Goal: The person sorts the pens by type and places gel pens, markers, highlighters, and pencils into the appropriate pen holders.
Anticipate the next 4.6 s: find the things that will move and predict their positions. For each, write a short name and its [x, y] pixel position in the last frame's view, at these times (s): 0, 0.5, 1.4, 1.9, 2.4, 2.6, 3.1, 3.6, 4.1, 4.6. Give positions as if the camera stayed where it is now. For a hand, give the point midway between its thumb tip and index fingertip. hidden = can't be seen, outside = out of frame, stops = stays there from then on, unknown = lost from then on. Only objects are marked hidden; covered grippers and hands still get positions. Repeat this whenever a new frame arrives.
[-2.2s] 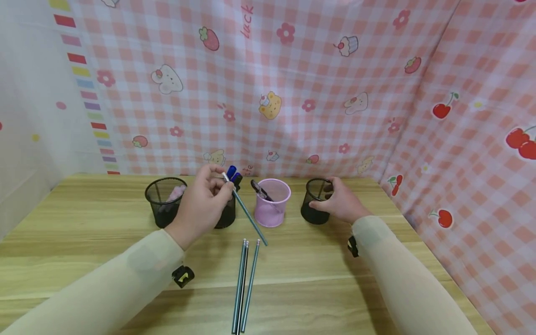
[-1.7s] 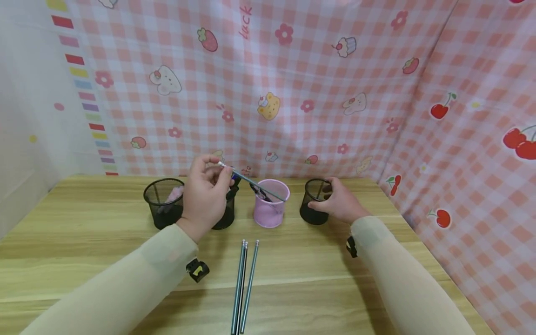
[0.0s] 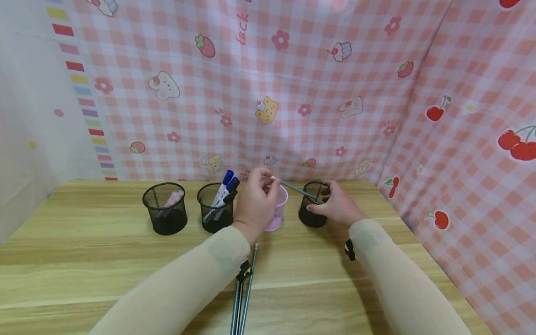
teal pencil with white eraser: [298, 190] [304, 193] [312, 197] stops
left hand: [274, 177] [282, 180] [285, 185] [284, 197] [263, 221] [255, 229] [243, 248] [244, 250] stops

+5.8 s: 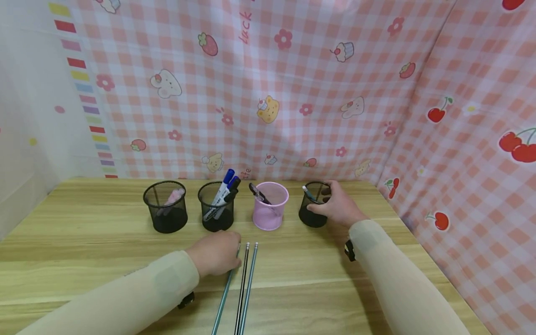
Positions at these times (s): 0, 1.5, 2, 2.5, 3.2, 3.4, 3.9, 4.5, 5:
teal pencil with white eraser: [225, 292] [221, 269] [229, 251] [235, 236] [243, 208] [244, 202] [249, 188] [270, 182] [286, 182]
left hand: [238, 252] [240, 227] [239, 212] [236, 197] [230, 177] [227, 173] [227, 165] [247, 166] [262, 168]

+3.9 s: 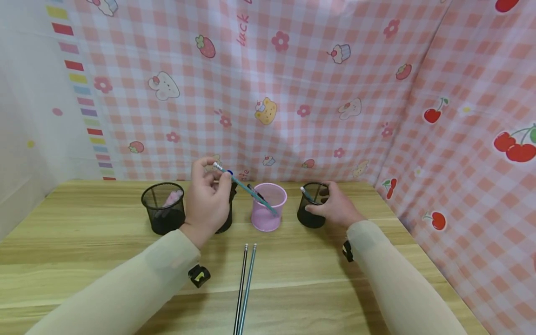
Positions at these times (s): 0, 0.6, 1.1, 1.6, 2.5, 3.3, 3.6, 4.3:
teal pencil with white eraser: [247, 190] [267, 184] [283, 183] [286, 183] [294, 188] [300, 191] [302, 192] [308, 195]
left hand: [225, 167] [245, 168] [260, 169] [262, 168] [272, 173] [280, 178] stops

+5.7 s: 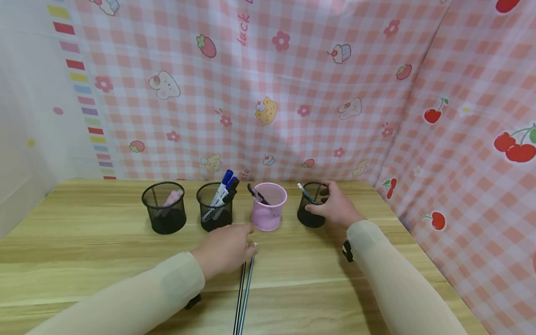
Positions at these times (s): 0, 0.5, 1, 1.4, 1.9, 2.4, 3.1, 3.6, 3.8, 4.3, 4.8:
black pencil with white eraser: [240, 291] [240, 291] [240, 291] [230, 293] stops
left hand: [255, 236] [245, 254] [245, 257] [247, 254] [246, 251] [244, 250] stops

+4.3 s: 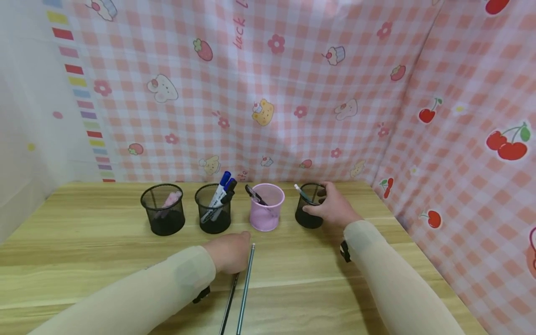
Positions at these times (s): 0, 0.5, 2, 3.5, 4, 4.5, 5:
black pencil with white eraser: [231, 294] [228, 292] [264, 218] [285, 184] [289, 186] [293, 189] [298, 193]
left hand: [244, 249] [242, 247] [249, 187] [263, 170] [268, 171] [272, 174] [276, 178]

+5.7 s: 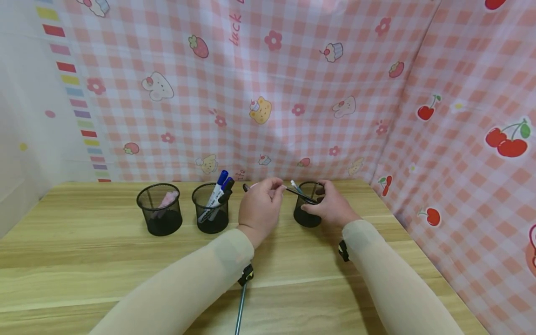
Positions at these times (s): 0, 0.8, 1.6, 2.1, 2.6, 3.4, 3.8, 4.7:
left hand: [282, 183] [285, 185] [286, 184] [288, 198] [271, 235] [252, 253] [252, 249] [251, 254]

